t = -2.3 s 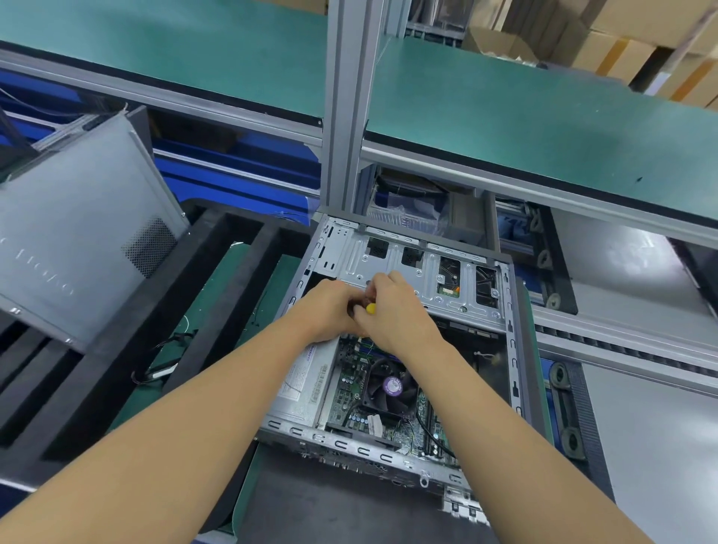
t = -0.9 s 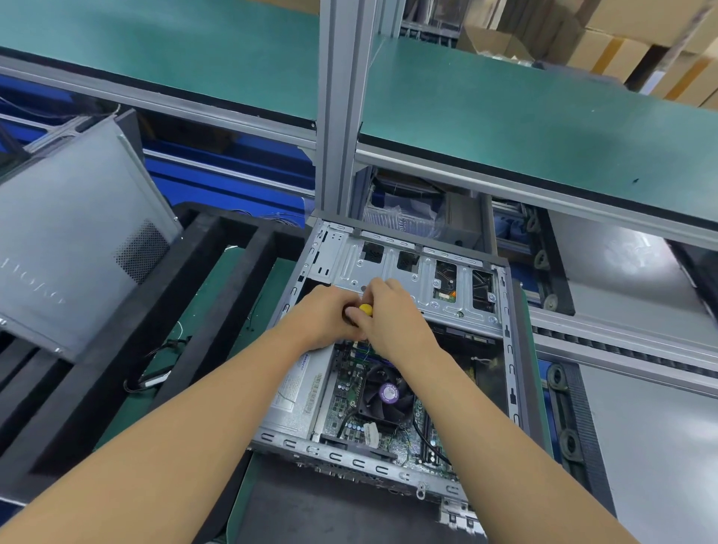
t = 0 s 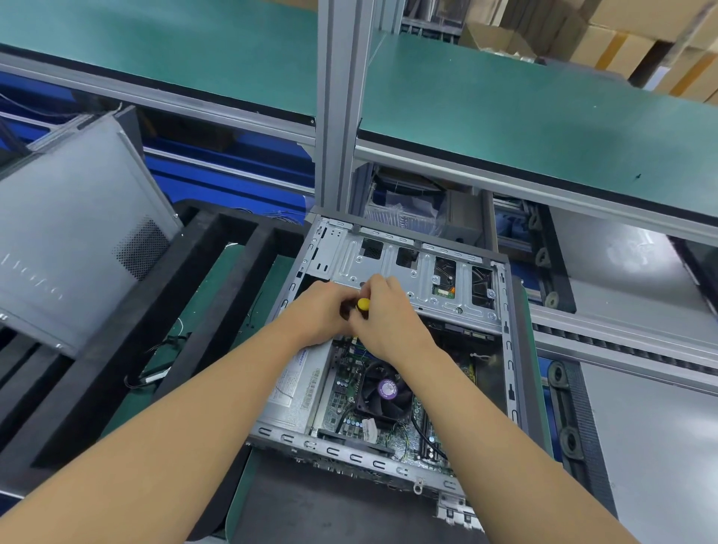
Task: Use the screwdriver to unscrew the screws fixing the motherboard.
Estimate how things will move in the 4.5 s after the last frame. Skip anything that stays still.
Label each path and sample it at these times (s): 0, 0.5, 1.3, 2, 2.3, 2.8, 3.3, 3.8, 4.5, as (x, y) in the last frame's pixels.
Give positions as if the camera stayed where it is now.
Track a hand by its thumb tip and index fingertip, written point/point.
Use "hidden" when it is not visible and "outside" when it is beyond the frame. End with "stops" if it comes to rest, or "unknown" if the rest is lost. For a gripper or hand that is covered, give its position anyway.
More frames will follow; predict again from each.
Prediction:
yellow and black screwdriver: (362, 305) (362, 306) (365, 307) (363, 308) (364, 307) (367, 310) (398, 299) (414, 283) (268, 290)
left hand: (352, 326)/(359, 323) (348, 325)/(348, 324) (353, 330)/(364, 320) (353, 328)/(361, 326) (353, 330)/(355, 325) (342, 313)/(361, 314) (334, 300)/(347, 309) (361, 319)/(369, 307) (198, 371)/(219, 370)
right hand: (354, 307)/(364, 296) (354, 304)/(365, 294) (364, 312)/(359, 292) (354, 310)/(361, 297) (360, 312)/(358, 294) (362, 305)/(363, 300) (409, 276)/(402, 278) (449, 255)/(430, 262) (299, 253)/(284, 267)

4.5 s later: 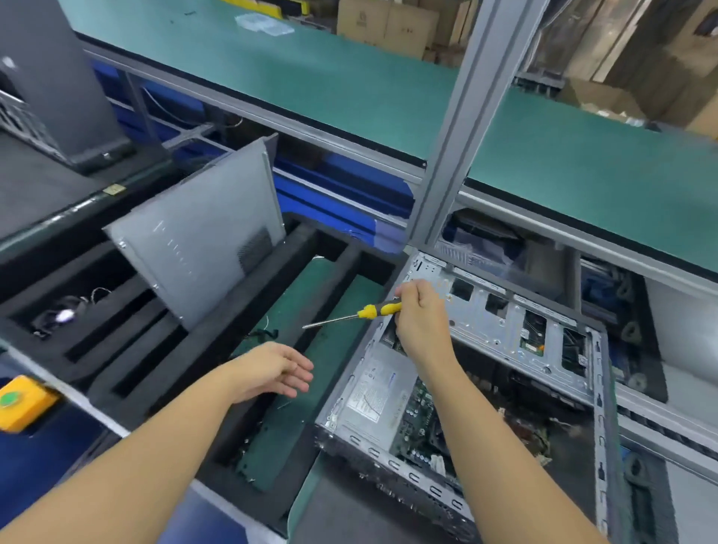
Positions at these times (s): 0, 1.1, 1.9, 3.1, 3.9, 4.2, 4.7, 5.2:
yellow and black screwdriver: (372, 312) (486, 350) (431, 401) (422, 410) (417, 427) (418, 429) (424, 427) (415, 431)
left hand: (288, 368)/(305, 372) (432, 323)/(402, 350) (455, 324)/(430, 349) stops
right hand: (407, 285)/(392, 295) (524, 301)/(503, 325) (418, 400)/(424, 393) (408, 418)/(412, 408) (410, 429)/(418, 423) (419, 432)/(403, 423) (411, 433)/(420, 421) (421, 426)/(398, 418)

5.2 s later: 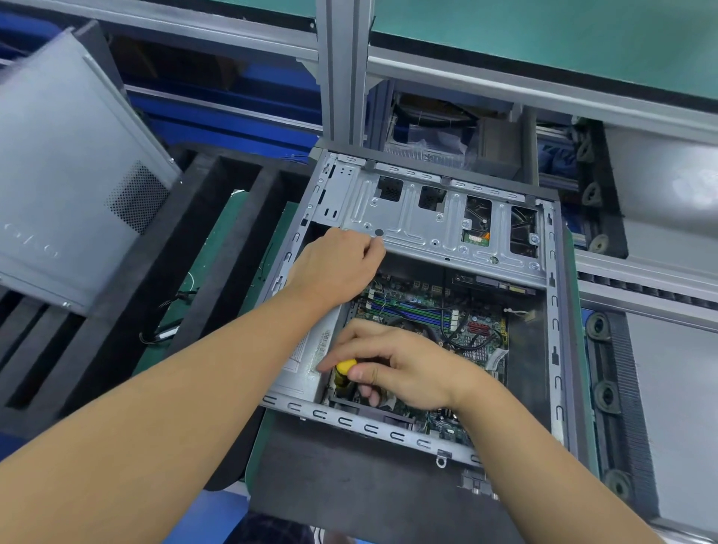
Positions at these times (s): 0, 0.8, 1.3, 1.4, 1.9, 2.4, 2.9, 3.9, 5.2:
yellow and black screwdriver: (344, 369) (352, 356) (353, 361) (351, 359) (345, 362) (349, 372) (344, 366) (340, 372) (334, 381)
left hand: (376, 234)/(355, 270) (339, 374)/(330, 361) (344, 382)/(323, 366) (347, 381)/(328, 365) (343, 385)/(332, 358) (340, 389)/(331, 369) (342, 390)/(323, 363) (342, 394)/(337, 359) (350, 381)/(347, 349)
right hand: (350, 362)/(322, 360) (338, 375)/(338, 353) (342, 377)/(332, 355) (333, 375)/(345, 347) (329, 378)/(346, 363) (344, 381)/(332, 376) (346, 372)/(336, 365) (340, 362)/(340, 353) (328, 348)/(348, 343)

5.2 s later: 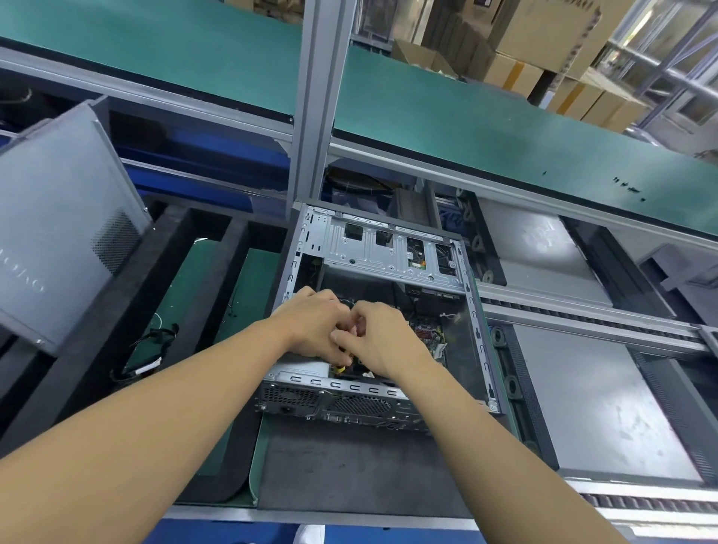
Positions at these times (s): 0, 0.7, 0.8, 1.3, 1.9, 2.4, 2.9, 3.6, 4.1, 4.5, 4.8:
yellow and black screwdriver: (342, 359) (345, 361) (349, 346) (349, 345) (355, 339) (362, 336) (356, 333) stops
left hand: (351, 361)/(341, 343) (352, 365)/(342, 345) (351, 364)/(339, 345) (355, 360)/(344, 343) (352, 352)/(341, 340) (356, 344)/(345, 338) (353, 346)/(338, 339) (351, 346)/(342, 340) (351, 350)/(339, 343) (351, 351)/(336, 344) (345, 352)/(352, 337)
right hand: (337, 334)/(349, 331) (344, 336)/(351, 333) (348, 340)/(345, 332) (350, 343)/(349, 334) (352, 340)/(350, 331) (354, 339)/(353, 326) (338, 330)/(356, 329) (346, 335)/(353, 322) (344, 339)/(351, 324) (346, 345)/(345, 333) (346, 337)/(354, 330)

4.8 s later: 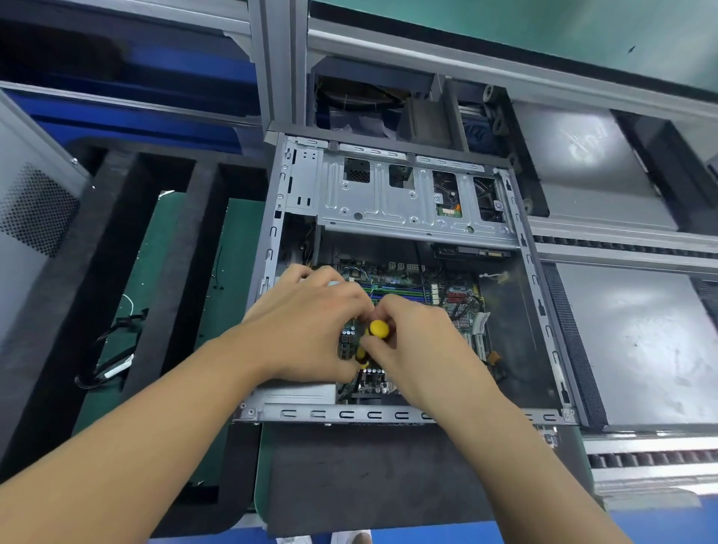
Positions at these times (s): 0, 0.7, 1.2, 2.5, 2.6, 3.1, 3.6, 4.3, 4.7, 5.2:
yellow and black screwdriver: (372, 337) (388, 329) (474, 271) (368, 254) (396, 249) (510, 270) (543, 269) (552, 259) (512, 271) (476, 276)
left hand: (359, 360)/(367, 332) (349, 306)/(376, 278) (393, 346)/(390, 280) (178, 378)/(187, 374) (167, 355)/(197, 359) (310, 267)/(338, 273) (456, 345)/(433, 295) (442, 339)/(450, 327) (448, 348)/(437, 329) (444, 346)/(432, 330)
right hand: (359, 336)/(370, 325) (400, 311)/(391, 300) (519, 244)/(512, 237) (423, 228)/(413, 231) (456, 224)/(441, 229) (580, 254)/(551, 261) (539, 252)/(541, 258) (567, 247)/(560, 245) (513, 260)/(512, 260) (474, 268)/(472, 268)

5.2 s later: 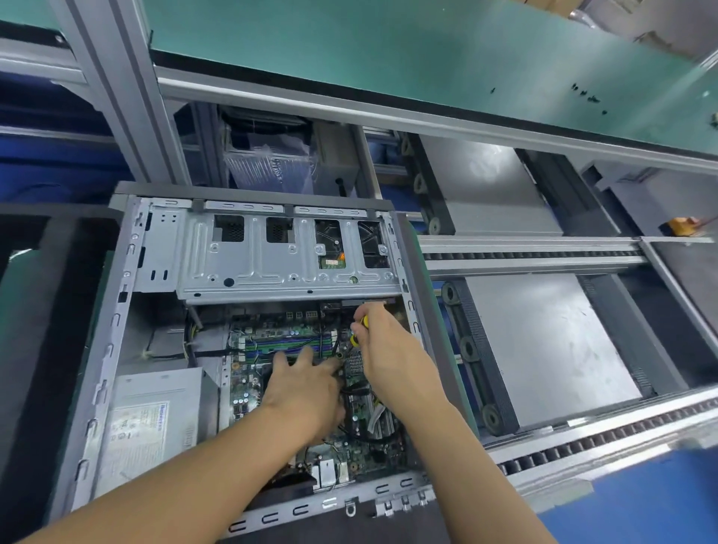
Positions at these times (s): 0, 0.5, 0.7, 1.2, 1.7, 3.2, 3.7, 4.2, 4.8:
yellow and black screwdriver: (360, 331) (360, 330) (360, 331) (360, 332) (368, 327) (365, 321) (369, 320) (375, 322) (366, 326)
left hand: (343, 401)/(335, 380) (344, 402)/(334, 383) (343, 402)/(333, 384) (343, 403)/(333, 382) (343, 401)/(330, 385) (360, 340)/(364, 328) (358, 342)/(370, 315) stops
right hand: (355, 324)/(357, 320) (356, 325)/(356, 323) (355, 326)/(357, 322) (356, 323)/(358, 320) (353, 323)/(364, 301) (351, 327)/(350, 312) (355, 324)/(352, 313) (362, 322)/(356, 308) (360, 321)/(359, 306)

